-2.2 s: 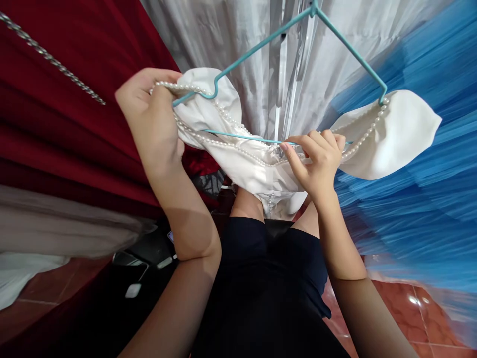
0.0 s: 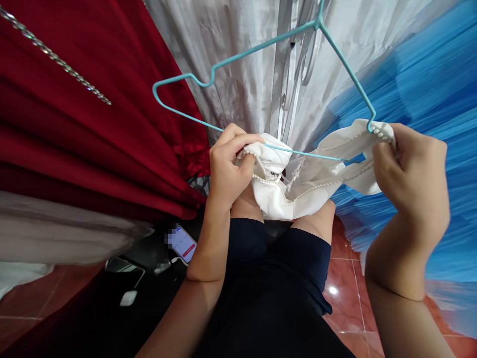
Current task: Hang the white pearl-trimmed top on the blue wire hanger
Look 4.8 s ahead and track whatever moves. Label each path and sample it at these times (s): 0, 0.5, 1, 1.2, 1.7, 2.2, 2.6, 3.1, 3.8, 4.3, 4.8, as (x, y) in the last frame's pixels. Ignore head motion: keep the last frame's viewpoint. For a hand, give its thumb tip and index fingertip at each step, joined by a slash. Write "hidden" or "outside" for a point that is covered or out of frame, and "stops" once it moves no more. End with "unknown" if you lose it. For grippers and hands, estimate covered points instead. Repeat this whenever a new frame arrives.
white pearl-trimmed top: (291, 199) (296, 197) (293, 196) (299, 195) (291, 197) (277, 213) (264, 223) (270, 218) (275, 198) (286, 190) (300, 192)
blue wire hanger: (294, 94) (297, 94) (297, 97) (299, 98) (320, 95) (309, 96) (314, 97) (325, 98) (314, 96) stops
left hand: (253, 148)/(266, 146) (253, 148)/(269, 146) (251, 154)/(270, 148) (254, 153)/(271, 147) (272, 156)/(289, 147) (233, 171)/(230, 154) (182, 167)/(173, 144) (178, 119)/(167, 99) (259, 145)/(268, 152) (263, 118)/(264, 137) (258, 125)/(265, 148)
right hand: (385, 148)/(392, 158) (396, 122)/(402, 146) unknown

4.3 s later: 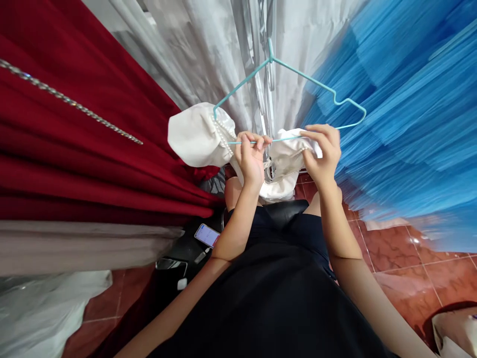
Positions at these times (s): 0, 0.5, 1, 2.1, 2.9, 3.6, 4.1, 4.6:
white pearl-trimmed top: (277, 177) (288, 176) (286, 166) (274, 183) (270, 178) (276, 175) (284, 180) (290, 173)
blue wire hanger: (276, 102) (276, 108) (275, 106) (270, 107) (281, 104) (269, 107) stops
left hand: (247, 131)/(252, 142) (245, 139)/(254, 151) (245, 139)/(253, 150) (240, 139)/(253, 149) (209, 129)/(209, 119) (251, 155)/(246, 145) (233, 138)/(233, 141) (234, 138)/(233, 141)
right hand: (310, 148)/(305, 140) (378, 103)/(392, 101) (371, 101)/(380, 95) (304, 134)/(283, 141) (325, 125)/(304, 140) (312, 124)/(291, 134) (324, 128)/(339, 111) (392, 129)/(391, 122)

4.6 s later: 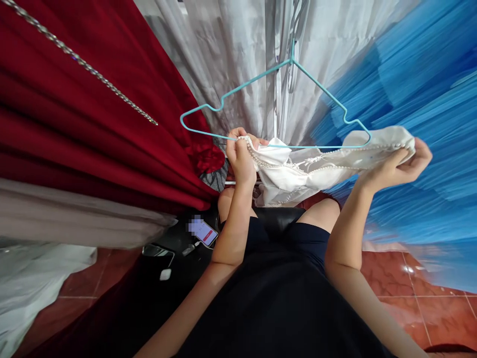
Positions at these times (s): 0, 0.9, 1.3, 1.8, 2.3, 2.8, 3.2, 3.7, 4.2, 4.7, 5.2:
white pearl-trimmed top: (294, 177) (264, 185) (266, 187) (275, 185) (275, 183) (283, 179) (283, 173) (280, 178) (281, 179) (278, 176) (274, 176)
blue wire hanger: (283, 107) (299, 103) (300, 105) (298, 103) (293, 104) (287, 110) (283, 107) (287, 108) (291, 105) (298, 106) (290, 106)
left hand: (244, 133)/(243, 135) (184, 125)/(171, 126) (229, 105)/(222, 109) (278, 135)/(281, 148) (248, 128)/(260, 146) (239, 129)/(251, 154) (233, 126)/(248, 152) (242, 125)/(254, 151) (268, 144)/(269, 147) (226, 127)/(228, 106) (214, 147)/(210, 142)
right hand: (407, 149)/(407, 141) (311, 143)/(306, 143) (309, 147)/(302, 147) (308, 145)/(301, 145) (311, 151)/(304, 146) (396, 120)/(410, 115) (354, 131)/(355, 133) (314, 134)/(314, 139) (300, 133)/(299, 134) (307, 136)/(309, 140) (300, 137)/(300, 141)

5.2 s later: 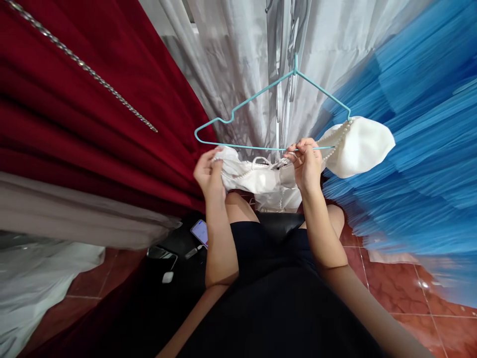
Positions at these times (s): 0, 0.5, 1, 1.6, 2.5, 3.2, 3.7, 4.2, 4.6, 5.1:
white pearl-trimmed top: (274, 181) (283, 183) (283, 184) (289, 184) (261, 194) (262, 196) (274, 191) (276, 189) (286, 178) (280, 180)
blue wire hanger: (289, 114) (279, 116) (279, 115) (286, 116) (299, 113) (301, 113) (301, 111) (287, 116) (287, 116) (283, 115)
left hand: (218, 153)/(214, 148) (252, 147)/(253, 149) (245, 142)/(248, 145) (252, 140)/(252, 143) (204, 152)/(195, 143) (216, 122)/(218, 110) (278, 157)/(281, 165) (241, 138)/(249, 154) (241, 140)/(249, 154) (235, 134)/(247, 151)
right hand: (299, 142)/(300, 147) (311, 154)/(305, 160) (350, 129)/(344, 119) (346, 158)/(345, 156) (298, 155)/(297, 160) (296, 154)/(291, 157) (298, 155)/(291, 155) (321, 170)/(321, 155) (389, 132)/(413, 117) (360, 148)/(367, 136)

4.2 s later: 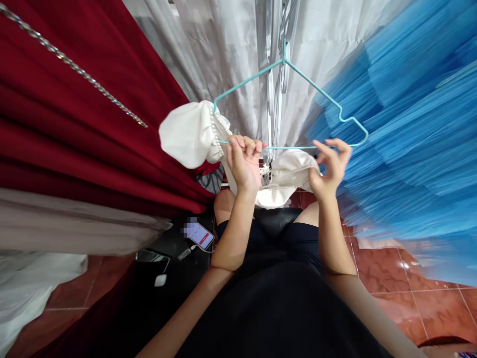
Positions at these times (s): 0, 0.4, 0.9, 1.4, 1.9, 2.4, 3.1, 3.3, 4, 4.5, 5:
white pearl-trimmed top: (272, 184) (282, 173) (275, 175) (276, 179) (272, 182) (272, 172) (272, 176) (275, 179) (286, 178) (276, 180) (253, 188)
blue wire hanger: (282, 107) (281, 107) (277, 106) (280, 106) (281, 107) (290, 104) (279, 107) (277, 108) (275, 109) (282, 107) (291, 106)
left hand: (233, 131)/(242, 148) (234, 133)/(243, 149) (227, 127)/(240, 146) (236, 130)/(242, 146) (264, 152)/(265, 152) (206, 119)/(207, 105) (240, 143)/(242, 133) (240, 139)/(243, 140) (235, 138)/(239, 138) (246, 139)/(247, 139) (182, 135)/(170, 135)
right hand: (316, 163)/(316, 149) (381, 124)/(405, 108) (353, 141)/(361, 128) (295, 143)/(297, 149) (285, 128)/(285, 135) (298, 132)/(304, 134) (288, 133)/(295, 136) (294, 143)/(290, 153) (384, 125)/(374, 120) (301, 156)/(293, 145) (296, 146)/(292, 150)

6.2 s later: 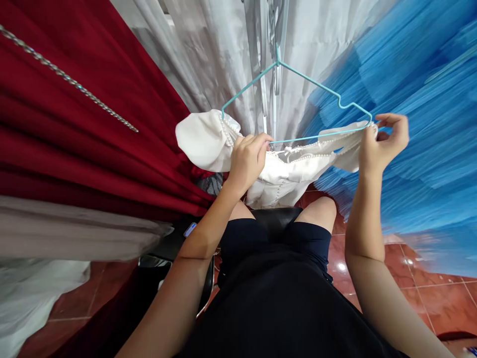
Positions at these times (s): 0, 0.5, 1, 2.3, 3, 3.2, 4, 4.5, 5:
white pearl-trimmed top: (282, 169) (280, 166) (279, 168) (274, 176) (260, 166) (263, 172) (277, 177) (280, 174) (273, 174)
blue wire hanger: (280, 106) (279, 106) (279, 107) (278, 104) (279, 105) (270, 110) (263, 109) (267, 110) (268, 108)
left hand: (266, 141)/(274, 145) (262, 143)/(275, 144) (259, 144)/(275, 143) (266, 144)/(277, 142) (156, 115)/(159, 97) (179, 127)/(175, 129) (238, 146)/(244, 137) (233, 143)/(241, 140) (248, 141)/(250, 139)
right hand: (371, 130)/(374, 121) (360, 109)/(362, 109) (359, 137)/(358, 127) (287, 124)/(283, 122) (285, 130)/(292, 143) (280, 132)/(286, 145) (318, 136)/(326, 124) (368, 124)/(364, 117) (290, 144)/(280, 140)

